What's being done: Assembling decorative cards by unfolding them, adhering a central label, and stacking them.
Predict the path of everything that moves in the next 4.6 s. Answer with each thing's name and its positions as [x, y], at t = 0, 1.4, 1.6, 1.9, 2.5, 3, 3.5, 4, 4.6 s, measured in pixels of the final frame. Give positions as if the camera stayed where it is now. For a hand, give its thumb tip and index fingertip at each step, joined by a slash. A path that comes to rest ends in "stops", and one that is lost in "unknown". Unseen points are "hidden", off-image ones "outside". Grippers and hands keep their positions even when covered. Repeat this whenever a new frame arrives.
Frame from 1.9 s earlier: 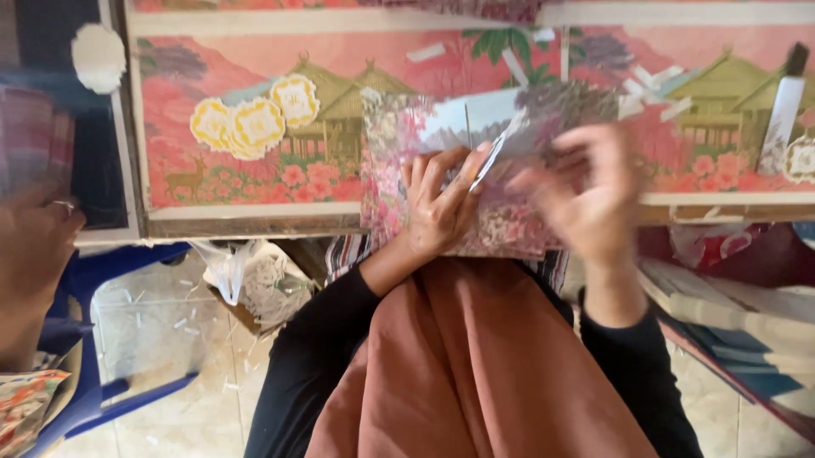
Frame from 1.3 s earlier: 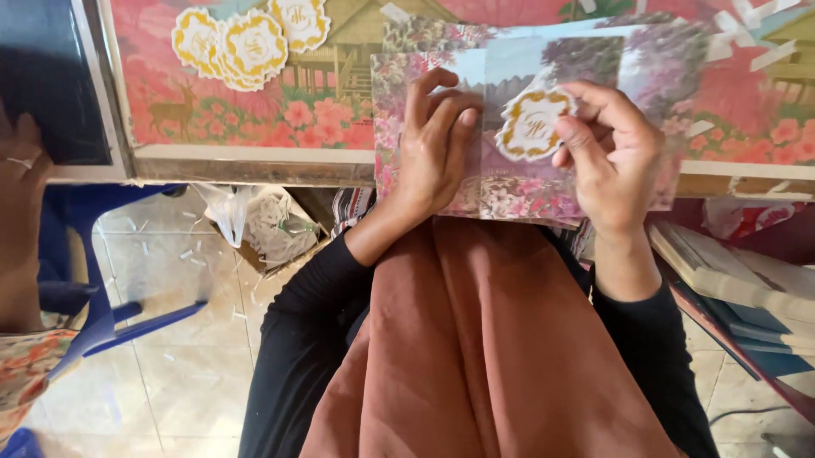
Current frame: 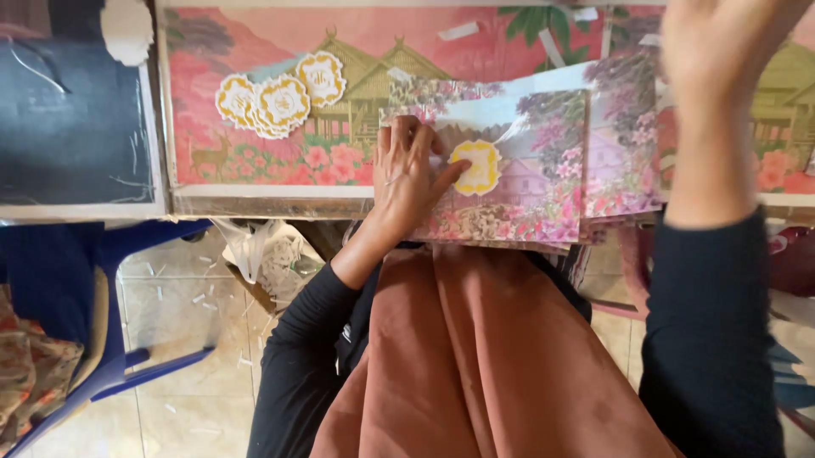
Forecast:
white and gold monogram label: [475, 168] [479, 170] [475, 145] [469, 161] [469, 161] hidden hidden hidden hidden
white and gold monogram label: [321, 79] [321, 79] [321, 79] [321, 79] [321, 79] [321, 79] [321, 79] [332, 78] [463, 138]
floral landscape gatefold card: hidden hidden hidden [522, 4] [676, 24] [508, 160] stops
row of folded floral cards: hidden outside outside outside [515, 7] stops
left hand: [470, 165]/[434, 152] [572, 80]/[526, 52] [590, 82]/[545, 37] [589, 137]/[568, 84] [566, 138]/[560, 119] [416, 150]/[381, 94] [459, 175]/[397, 105] [344, 97]/[309, 54] [454, 147]/[442, 116]
right hand: outside outside outside [584, 34]/[600, 33] [764, 50]/[794, 16] [578, 187]/[610, 168] [558, 204]/[643, 127] [486, 222]/[480, 154] [508, 176]/[513, 147]

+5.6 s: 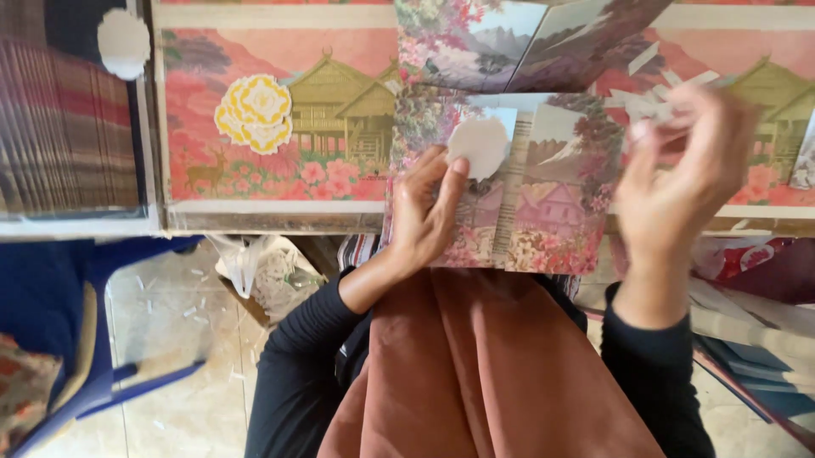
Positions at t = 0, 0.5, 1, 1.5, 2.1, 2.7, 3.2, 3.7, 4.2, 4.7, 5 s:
white and gold monogram label: [478, 146] [522, 162] [498, 174] [495, 179] [495, 180] [495, 180] [495, 180] [495, 180] hidden hidden hidden
floral landscape gatefold card: [525, 46] [525, 46] [525, 46] [525, 46] [525, 25] [496, 32] [479, 21] [484, 108] [489, 183] stops
left hand: [462, 157]/[453, 190] [471, 176]/[471, 164] [480, 178]/[459, 190] [480, 185]/[457, 193] [475, 187]/[483, 161] [476, 183]/[481, 160] [476, 181]/[479, 160] [471, 195]/[467, 161] [279, 101]/[244, 78] [238, 86]/[237, 94] [276, 120]/[258, 116]
right hand: [643, 110]/[664, 96] [537, 176]/[553, 154] [512, 182]/[523, 154] [507, 186]/[518, 162] [666, 6]/[678, 11] [606, 49]/[658, 19] [565, 42]/[600, 34] unknown

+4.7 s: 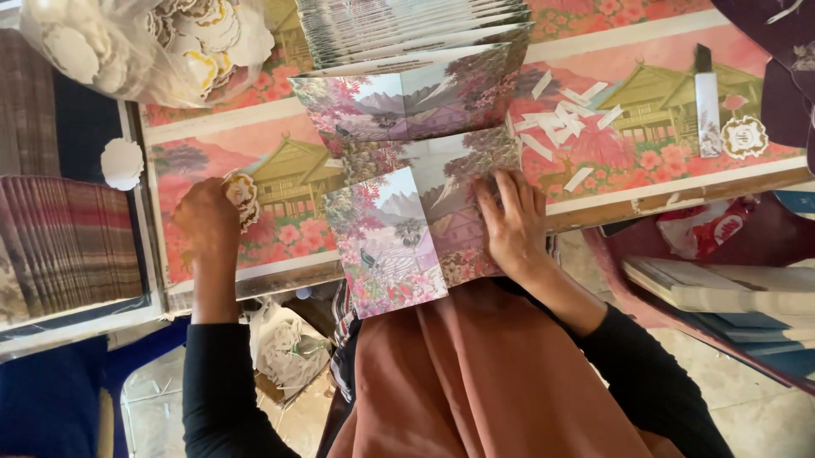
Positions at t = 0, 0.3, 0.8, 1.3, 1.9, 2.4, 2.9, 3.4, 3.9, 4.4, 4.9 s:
white and gold monogram label: hidden hidden hidden [243, 200] [228, 212] [421, 213] [434, 202] [447, 194] [451, 182] [451, 183] [415, 214]
left hand: [222, 189]/[222, 196] [256, 210]/[241, 209] [242, 192]/[239, 197] [260, 198]/[254, 198] [197, 197]/[194, 180] [425, 221]/[423, 209] [443, 213]/[427, 201] [447, 220]/[451, 210] [443, 203]/[446, 203] [397, 185]/[407, 177] [394, 220]/[389, 225]
right hand: [484, 198]/[476, 180] [482, 200]/[475, 184] [482, 196]/[478, 184] [487, 197]/[474, 183] [483, 200]/[468, 187] [613, 53]/[620, 21] [467, 197]/[463, 192] [453, 186]/[456, 188] [507, 169]/[515, 158] [459, 189]/[465, 194] [431, 213]/[433, 191]

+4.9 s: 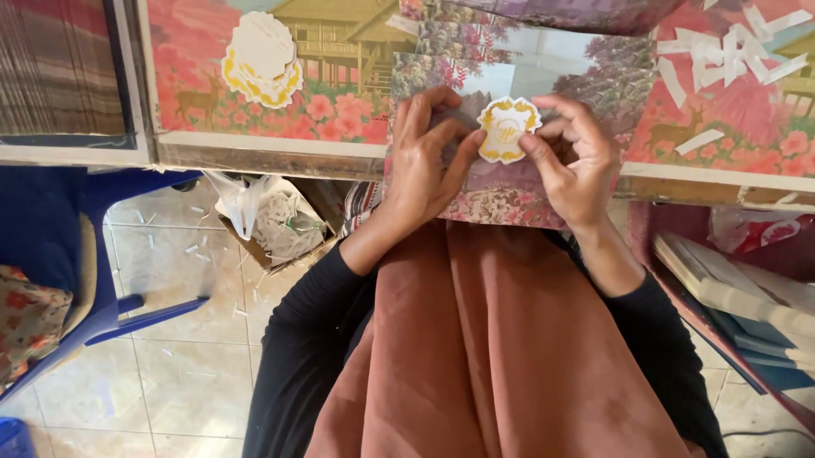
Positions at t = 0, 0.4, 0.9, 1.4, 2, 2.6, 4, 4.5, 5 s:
white and gold monogram label: [507, 130] [500, 145] [509, 145] [509, 145] hidden hidden hidden hidden hidden
white and gold monogram label: [262, 45] [262, 45] [262, 45] [262, 45] [257, 34] [581, 135] [509, 129] [505, 132] [503, 135]
floral landscape gatefold card: [535, 13] [535, 13] [535, 13] [598, 15] [517, 129] [528, 125] stops
left hand: [480, 132]/[466, 135] [480, 142]/[458, 154] [484, 141]/[501, 122] [463, 118]/[473, 94] [258, 29]/[236, 24] [571, 160]/[573, 151] [487, 129]/[470, 136] [490, 140]/[462, 149] [488, 143]/[458, 151]
right hand: [521, 132]/[537, 102] [512, 145]/[523, 122] [635, 30]/[666, 20] [735, 64]/[758, 68] [648, 120]/[692, 91] [608, 132]/[607, 113] [526, 133]/[540, 103] [517, 132]/[529, 105] [513, 137]/[522, 113]

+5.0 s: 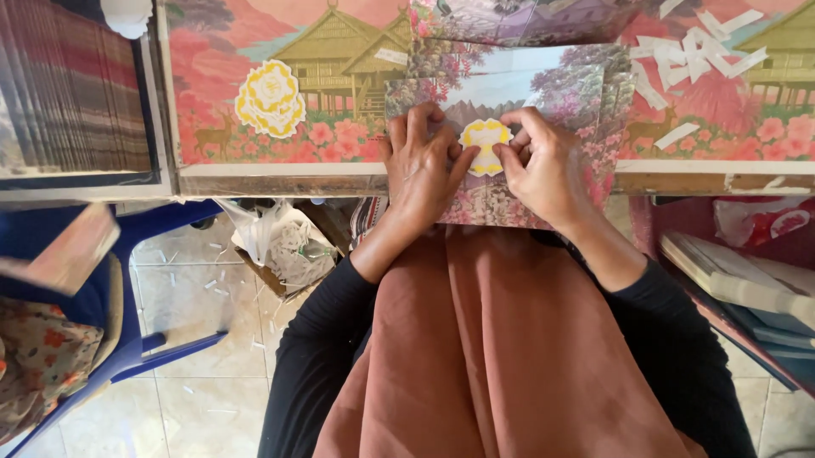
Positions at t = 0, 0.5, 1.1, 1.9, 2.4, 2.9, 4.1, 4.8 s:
white and gold monogram label: [485, 146] [503, 142] [503, 142] [531, 162] [528, 200] hidden hidden hidden
floral landscape gatefold card: [499, 140] [499, 140] [499, 140] [524, 157] [526, 181] hidden hidden hidden
floral landscape gatefold card: [522, 20] [522, 20] [522, 20] [522, 20] [522, 20] [522, 20] [531, 38] [533, 26]
stack of labelled floral cards: [503, 140] [503, 140] [503, 140] [519, 157] [523, 173] [521, 149] hidden outside
left hand: [473, 155]/[447, 164] [496, 158]/[470, 127] [428, 122]/[409, 95] [464, 124]/[402, 70] [466, 176]/[443, 147] [441, 193]/[409, 99] [444, 59]/[419, 13] [436, 63]/[397, 6]
right hand: [496, 148]/[501, 125] outside outside [568, 147]/[621, 111] [561, 181]/[633, 103] [555, 207]/[568, 164] outside [804, 28]/outside

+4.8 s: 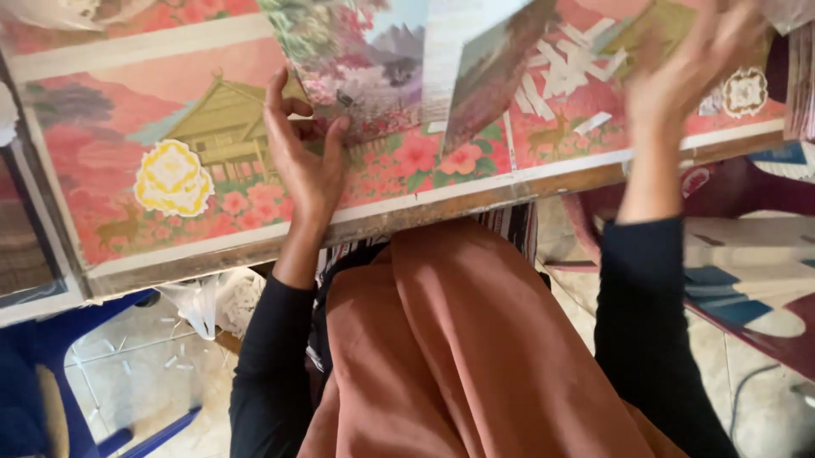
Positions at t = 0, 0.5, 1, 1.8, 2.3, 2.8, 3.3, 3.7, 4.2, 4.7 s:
white and gold monogram label: hidden hidden [175, 183] [173, 167] [170, 189] [236, 185] [431, 185] [454, 180] [440, 170] [410, 190]
floral landscape gatefold card: [420, 70] [391, 95] [407, 172] [416, 194] stops
left hand: [339, 118]/[283, 76] [321, 148]/[299, 137] [329, 214]/[312, 201] [201, 167]/[159, 164] [169, 192]/[173, 211] [230, 198]/[242, 193] [427, 200]/[431, 193] [455, 203]/[455, 214] [436, 194]/[437, 199] [401, 193]/[388, 202]

